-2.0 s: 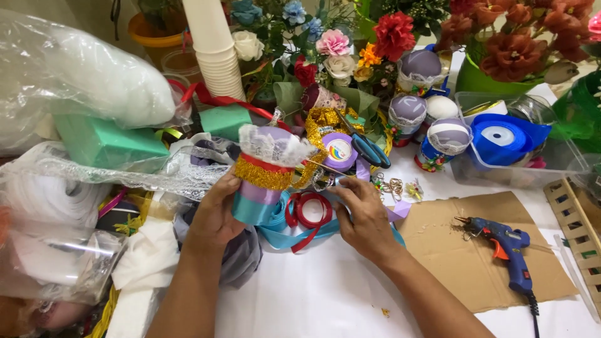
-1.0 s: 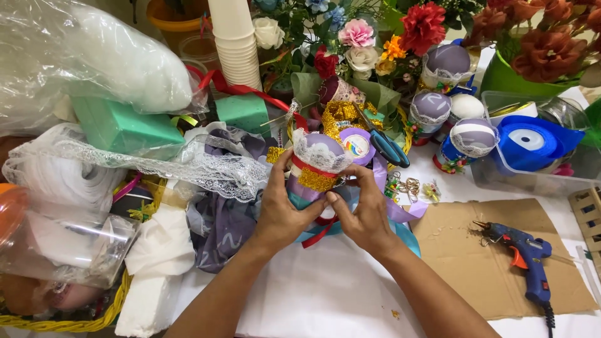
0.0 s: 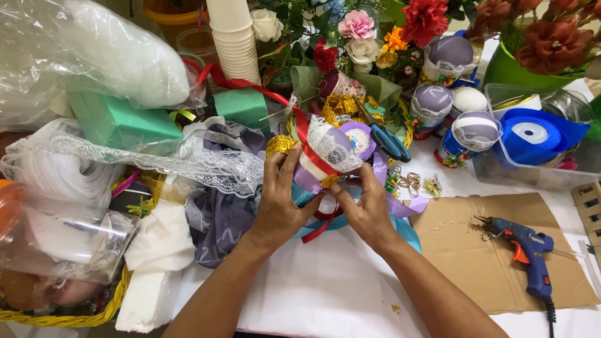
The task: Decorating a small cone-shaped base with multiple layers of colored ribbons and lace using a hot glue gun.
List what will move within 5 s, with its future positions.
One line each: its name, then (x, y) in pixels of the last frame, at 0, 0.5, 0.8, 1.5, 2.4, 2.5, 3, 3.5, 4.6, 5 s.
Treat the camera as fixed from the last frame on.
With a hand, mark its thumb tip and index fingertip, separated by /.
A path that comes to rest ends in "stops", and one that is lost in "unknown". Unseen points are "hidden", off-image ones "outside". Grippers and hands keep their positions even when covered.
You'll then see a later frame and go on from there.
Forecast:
ribbon-and-lace decorated cup: (322, 160) (301, 154) (297, 149) (228, 127) (274, 142) (274, 142) (299, 156) (274, 139) stops
gold glitter trim: (331, 175) (316, 169) (315, 164) (301, 178) (320, 118) stops
silver sequin trim: hidden hidden hidden (332, 163) (335, 155) (338, 152) (343, 146) (322, 167) (329, 168) (328, 168)
left hand: (323, 193)/(299, 145) (311, 183)/(282, 140) (285, 167)/(293, 153) (221, 147)/(238, 130) (263, 155)/(283, 147) (264, 155)/(282, 147) (283, 173)/(302, 151) (275, 164)/(272, 135) (276, 162)/(261, 133) (277, 162)/(265, 135)
right hand: (332, 183)/(338, 171) (336, 185)/(337, 181) (338, 184)/(340, 168) (328, 271)/(311, 257) (344, 165)/(344, 164) (350, 159)/(348, 159) (354, 150)/(348, 147) (328, 170)/(325, 168) (336, 170)/(331, 165) (319, 175)/(309, 172)

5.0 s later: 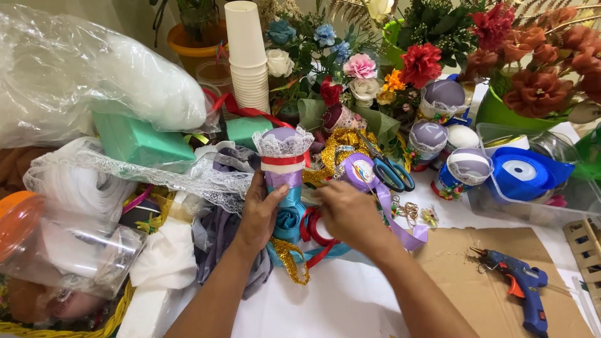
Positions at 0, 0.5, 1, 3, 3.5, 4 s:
ribbon-and-lace decorated cup: (283, 164) (284, 165) (279, 166) hidden hidden (246, 53)
silver sequin trim: (333, 194) (331, 193) (330, 192) (250, 114) (335, 118) (404, 148)
right hand: (324, 200)/(315, 197) (326, 211)/(326, 202) (345, 198)/(340, 193) (360, 208)/(345, 211) (448, 155)/(444, 176) (434, 145)/(430, 150)

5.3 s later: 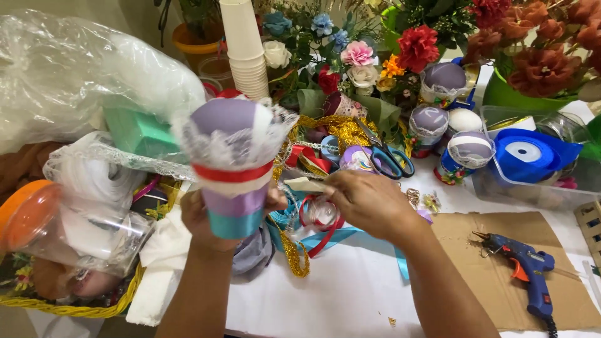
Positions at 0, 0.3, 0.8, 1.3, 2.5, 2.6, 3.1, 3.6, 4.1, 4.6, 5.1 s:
ribbon-and-lace decorated cup: (234, 171) (293, 159) (308, 154) (323, 168) (308, 176) (308, 175) (304, 176) (294, 178) (293, 182) (285, 184) (291, 182)
silver sequin trim: (317, 202) (327, 199) (374, 243) (328, 176) (321, 181) (319, 180) (310, 182) (303, 185) (297, 192) (291, 196) (297, 191)
left hand: (201, 193)/(258, 169) (262, 178)/(308, 162) (288, 171)/(319, 152) (310, 187)/(321, 159) (285, 166)/(316, 164) (282, 165)/(316, 164) (273, 162)/(316, 165) (262, 162)/(311, 166) (258, 161)/(317, 180) stops
right hand: (338, 186)/(331, 178) (336, 199)/(324, 151) (350, 180)/(344, 182) (336, 175)/(337, 185) (340, 175)/(339, 191) (339, 173)/(339, 189) (328, 176)/(329, 188) (331, 180)/(325, 192) (321, 178)/(321, 191) (320, 180)/(328, 196) (324, 178)/(330, 195)

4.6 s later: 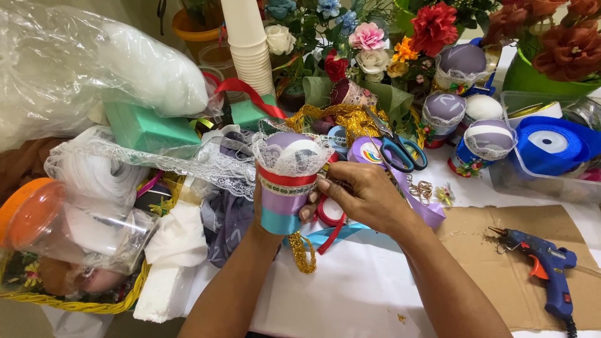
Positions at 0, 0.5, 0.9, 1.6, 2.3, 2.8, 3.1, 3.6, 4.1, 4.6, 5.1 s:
ribbon-and-lace decorated cup: (286, 181) (293, 179) (293, 177) (288, 167) (281, 163) (350, 185) (371, 187) (350, 194) (350, 191) (316, 184) (347, 210)
silver sequin trim: (295, 191) (300, 186) (300, 181) (285, 138) stops
blue hot glue gun: (546, 257) (546, 257) (546, 257) (546, 257) (546, 257) (546, 257) (546, 257) (546, 257) (553, 262) (558, 258) (513, 268)
left hand: (259, 158)/(322, 176) (259, 159)/(320, 175) (261, 156)/(325, 175) (257, 159)/(310, 162) (251, 158)/(311, 154) (310, 177)/(350, 156) (330, 180)/(340, 163) (344, 198)/(351, 176) (332, 182)/(354, 176) (294, 179)/(312, 171) (331, 214)/(346, 187)
right hand: (323, 179)/(332, 195) (327, 176)/(334, 193) (330, 176)/(335, 194) (362, 153)/(363, 147) (308, 208)/(296, 192) (348, 216)/(375, 167) (398, 208)/(379, 177) (377, 207)/(355, 197) (557, 278)/(576, 275) (554, 281)/(575, 280) (500, 292)/(500, 275)

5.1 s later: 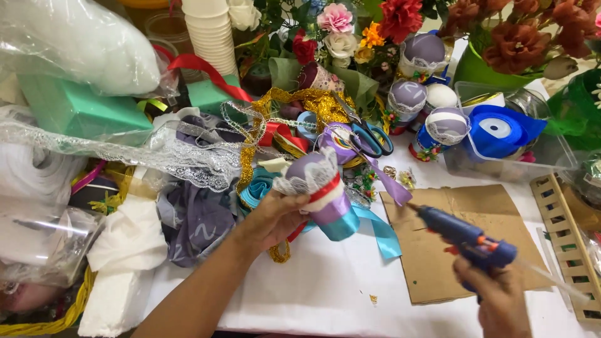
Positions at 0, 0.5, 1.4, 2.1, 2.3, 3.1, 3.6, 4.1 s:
ribbon-and-lace decorated cup: (323, 195) (324, 199) (326, 202) (328, 205) (327, 205) (327, 211) (275, 163) (257, 152)
blue hot glue gun: (470, 240) (397, 254) (401, 247) (417, 239) (420, 239) (417, 227) (495, 219) (484, 228)
left hand: (309, 199)/(320, 172) (314, 208)/(325, 181) (316, 211)/(326, 182) (314, 211)/(326, 183) (312, 211)/(326, 184) (306, 213)/(323, 183) (245, 165)/(265, 150) (225, 151)/(239, 143)
right hand: (458, 263)/(458, 247) (390, 265)/(394, 256) (395, 257)/(406, 270) (409, 252)/(417, 261) (413, 252)/(419, 247) (411, 243)/(416, 256) (495, 230)/(493, 231) (414, 218)/(416, 205)

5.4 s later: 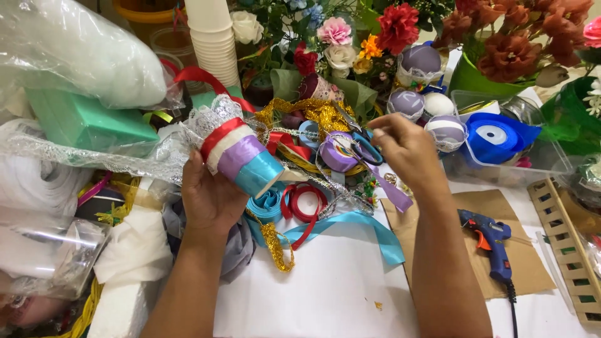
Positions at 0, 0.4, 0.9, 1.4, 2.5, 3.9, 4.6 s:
ribbon-and-lace decorated cup: (233, 148) (244, 154) (246, 154) (251, 157) (289, 173) (299, 192) (301, 196)
silver sequin trim: (315, 136) (310, 135) (312, 135) (370, 153) (333, 176) (311, 190) (314, 194)
left hand: (194, 148)/(219, 135) (204, 150)/(229, 136) (207, 152)/(229, 137) (214, 152)/(236, 138) (294, 194)/(286, 160) (299, 191)/(299, 166) (306, 197)/(301, 169)
right hand: (376, 134)/(366, 126) (341, 130)/(337, 141) (350, 146)/(346, 140) (391, 123)/(376, 122) (345, 180)/(335, 171) (326, 194)/(323, 186) (328, 194)/(320, 188)

